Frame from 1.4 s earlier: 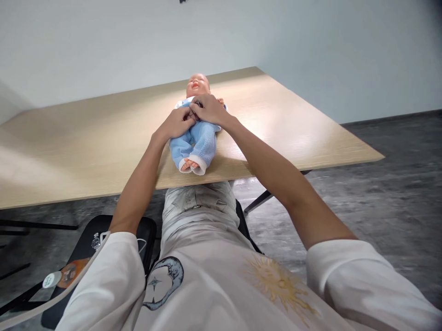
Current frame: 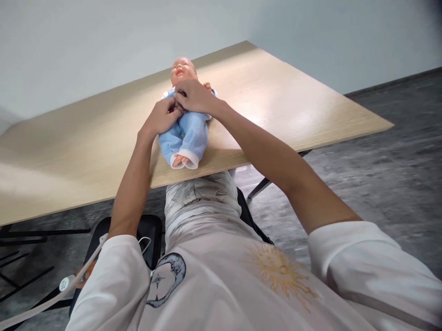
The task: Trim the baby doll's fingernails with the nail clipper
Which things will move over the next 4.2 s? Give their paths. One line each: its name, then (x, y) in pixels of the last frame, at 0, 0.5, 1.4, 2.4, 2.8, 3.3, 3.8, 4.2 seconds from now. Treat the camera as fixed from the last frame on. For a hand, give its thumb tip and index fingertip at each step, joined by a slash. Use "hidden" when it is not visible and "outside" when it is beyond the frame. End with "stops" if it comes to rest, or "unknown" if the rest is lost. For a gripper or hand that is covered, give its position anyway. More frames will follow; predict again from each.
right hand: (167, 96)/(181, 101) (180, 94)/(179, 104) (166, 96)/(180, 103) (170, 98)/(177, 106) stops

